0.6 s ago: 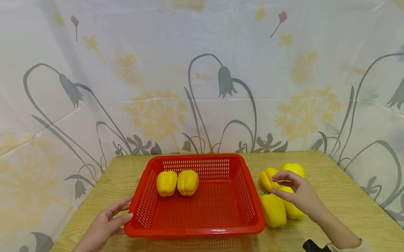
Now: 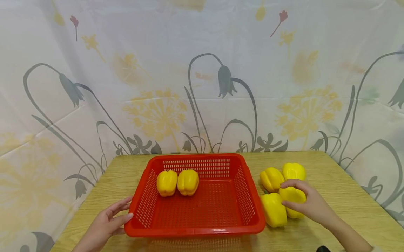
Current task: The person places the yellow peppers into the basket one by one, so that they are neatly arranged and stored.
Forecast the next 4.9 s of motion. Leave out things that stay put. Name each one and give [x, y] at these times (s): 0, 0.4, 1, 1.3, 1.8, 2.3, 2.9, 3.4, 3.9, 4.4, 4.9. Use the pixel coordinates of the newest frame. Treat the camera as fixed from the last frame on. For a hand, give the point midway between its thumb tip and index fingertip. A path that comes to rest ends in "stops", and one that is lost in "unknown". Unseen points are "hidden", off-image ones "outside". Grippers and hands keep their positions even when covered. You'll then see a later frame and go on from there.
yellow bell pepper: [293, 201] [293, 201] [293, 201] [293, 201] [294, 200] [298, 189] [283, 172] [265, 164] [248, 160] [227, 158] [215, 160]
right hand: [281, 193] [286, 196] [291, 197] [291, 197] [294, 196] [301, 184] [286, 168] [269, 160] [252, 156] [229, 155] [216, 156]

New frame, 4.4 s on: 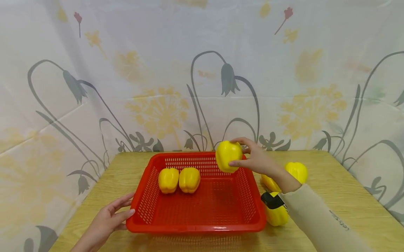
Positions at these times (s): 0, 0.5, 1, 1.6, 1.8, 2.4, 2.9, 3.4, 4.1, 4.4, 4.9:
yellow bell pepper: [229, 156] [217, 159] [213, 168] [210, 180] stops
right hand: [231, 153] [218, 155] [213, 164] [214, 173] [215, 174] [218, 159] [221, 157] [232, 166] [253, 174] [261, 181] [268, 191]

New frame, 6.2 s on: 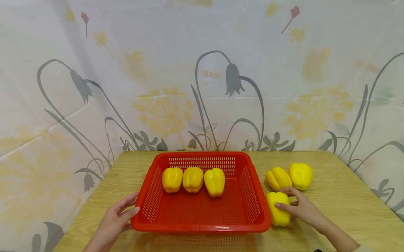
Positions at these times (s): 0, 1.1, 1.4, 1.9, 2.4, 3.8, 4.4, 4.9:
yellow bell pepper: [278, 209] [276, 176] [268, 172] [251, 166] [234, 164] [195, 183] [189, 206] [177, 207]
right hand: [278, 197] [281, 165] [273, 162] [256, 156] [237, 155] [198, 174] [194, 194] [186, 196]

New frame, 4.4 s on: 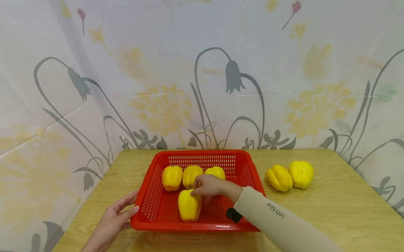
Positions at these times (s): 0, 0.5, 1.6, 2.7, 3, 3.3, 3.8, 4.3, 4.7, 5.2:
yellow bell pepper: [189, 205] [177, 206] [166, 208] stops
right hand: [194, 193] [186, 195] [192, 175] [256, 176] [267, 177] [269, 171] [273, 171] [277, 177] [279, 178] [280, 171]

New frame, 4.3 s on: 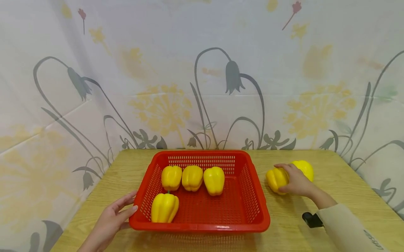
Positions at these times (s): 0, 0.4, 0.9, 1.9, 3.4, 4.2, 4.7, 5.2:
yellow bell pepper: [277, 180] [278, 182] [278, 175] [264, 158] [208, 179] [198, 201] [196, 205] [188, 207]
right hand: [277, 178] [278, 179] [279, 172] [267, 156] [212, 179] [202, 199] [201, 200] [198, 201]

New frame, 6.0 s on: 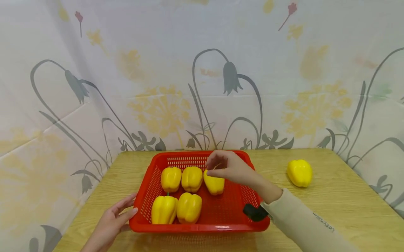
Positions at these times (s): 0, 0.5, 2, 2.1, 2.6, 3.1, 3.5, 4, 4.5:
yellow bell pepper: [300, 173] [300, 173] [299, 173] [299, 173] [290, 177] [283, 179] [278, 166] [265, 157] [241, 158]
right hand: [209, 170] [246, 157] [300, 165] [301, 165] [301, 168] [287, 170] [286, 158] [273, 149] [247, 151]

